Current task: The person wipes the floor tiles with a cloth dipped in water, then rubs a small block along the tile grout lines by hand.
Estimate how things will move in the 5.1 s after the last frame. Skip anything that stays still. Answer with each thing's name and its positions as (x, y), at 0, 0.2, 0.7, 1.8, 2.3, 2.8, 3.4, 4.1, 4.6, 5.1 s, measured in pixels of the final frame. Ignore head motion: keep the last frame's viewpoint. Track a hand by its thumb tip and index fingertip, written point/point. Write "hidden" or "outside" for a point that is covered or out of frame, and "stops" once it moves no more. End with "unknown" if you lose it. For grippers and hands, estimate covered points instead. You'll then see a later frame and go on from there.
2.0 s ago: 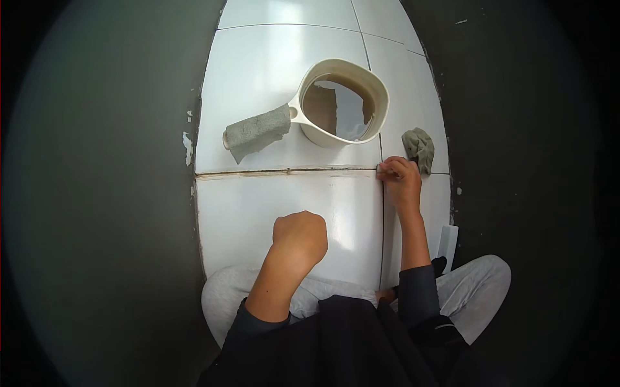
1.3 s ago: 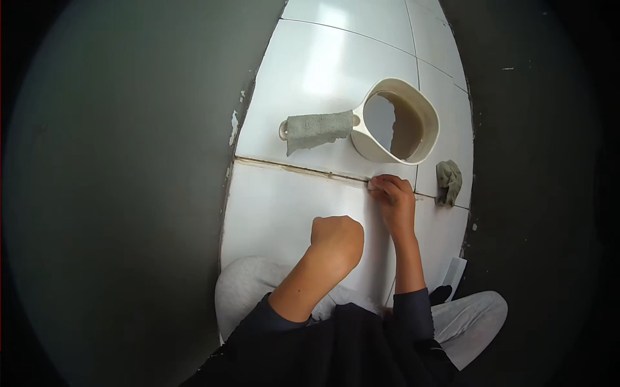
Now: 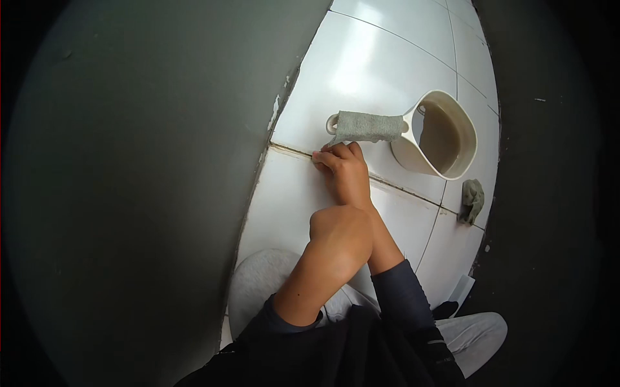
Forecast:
small grey scrubbing block: (316, 156) (356, 172) (320, 159) (375, 179) (403, 190) (430, 198) (494, 207) (497, 218) (526, 235) (481, 228)
crumpled grey-green cloth: (472, 200) (472, 200) (472, 200) (472, 200) (472, 200) (472, 200) (485, 209) (415, 239) (375, 255) (375, 255)
left hand: (357, 234)/(347, 240) (359, 235)/(347, 243) (347, 225)/(334, 233) (396, 271)/(383, 273) (400, 272)/(383, 273) (404, 274)/(385, 279) (400, 263)/(384, 269) (412, 248)/(430, 230) (420, 268)/(419, 262) (432, 265)/(436, 258)
right hand: (326, 163)/(320, 157) (359, 178)/(354, 169) (324, 164)/(320, 159) (383, 191)/(380, 183) (410, 201)/(409, 192) (437, 207)/(438, 199) (493, 211)/(496, 207) (502, 216)/(500, 207) (532, 231)/(525, 222) (480, 231)/(487, 217)

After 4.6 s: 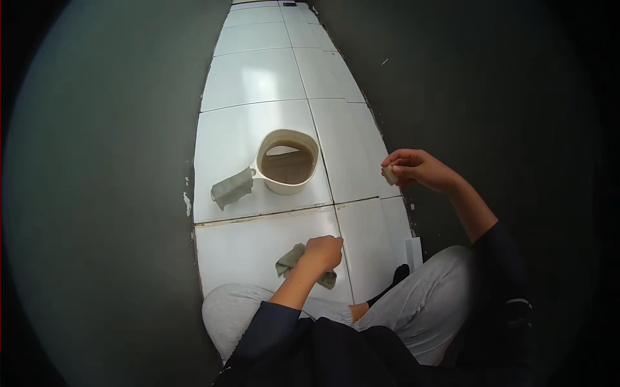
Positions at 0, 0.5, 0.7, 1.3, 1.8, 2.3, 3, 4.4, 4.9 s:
small grey scrubbing block: (389, 174) (363, 197) (356, 196) (337, 201) (349, 199) (350, 202) hidden hidden (344, 201)
left hand: (332, 255)/(333, 252) (344, 248)/(345, 242) (344, 233)/(347, 228) (349, 239)/(352, 235) stops
right hand: (390, 167)/(383, 166) (363, 200)/(364, 187) (356, 201)/(355, 193) (346, 204)/(343, 202) (356, 202)/(353, 202) (357, 202)/(355, 203) (362, 201)/(360, 202) (349, 202)/(346, 202) (352, 201)/(350, 202)

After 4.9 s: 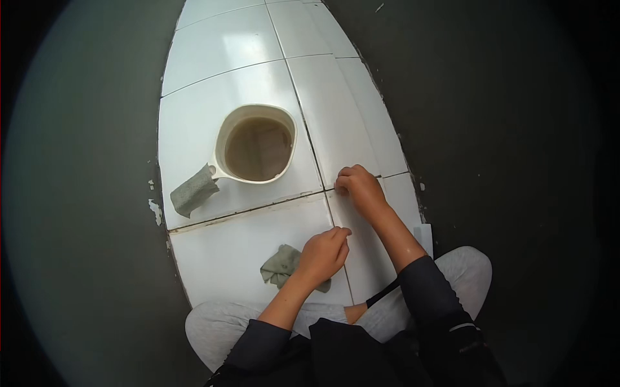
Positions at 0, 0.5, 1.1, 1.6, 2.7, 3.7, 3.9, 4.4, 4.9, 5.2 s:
small grey scrubbing block: (337, 187) (352, 182) (382, 158) (436, 149) (433, 173) (368, 178) (356, 180) (370, 177) (358, 180) (366, 177)
left hand: (344, 243)/(349, 234) (345, 242)/(348, 234) (341, 240)/(344, 232) (328, 280)/(333, 269) (364, 256)/(367, 248) (373, 223)/(367, 221) stops
right hand: (347, 187)/(344, 189) (357, 185)/(355, 187) (382, 163)/(382, 159) (437, 153)/(440, 131) (434, 176)/(432, 161) (374, 179)/(370, 175) (367, 182)/(361, 177) (374, 179)/(369, 177) stops

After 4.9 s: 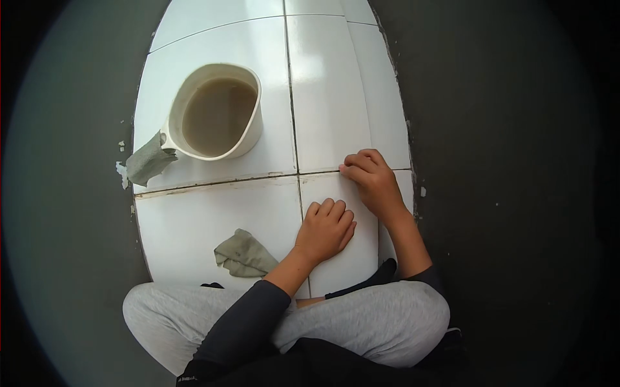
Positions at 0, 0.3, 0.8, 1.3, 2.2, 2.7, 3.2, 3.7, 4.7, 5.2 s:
small grey scrubbing block: (342, 168) (353, 167) (346, 166) (370, 165) (354, 166) (372, 166) (351, 165) (348, 167) (369, 167) (358, 165)
right hand: (357, 174)/(348, 168) (360, 173)/(354, 166) (361, 172)/(352, 166) (376, 171)/(369, 163) (370, 172)/(360, 164) (378, 171)/(373, 163) (369, 171)/(360, 164) (362, 171)/(353, 166) (376, 171)/(370, 165) (370, 169)/(365, 163)

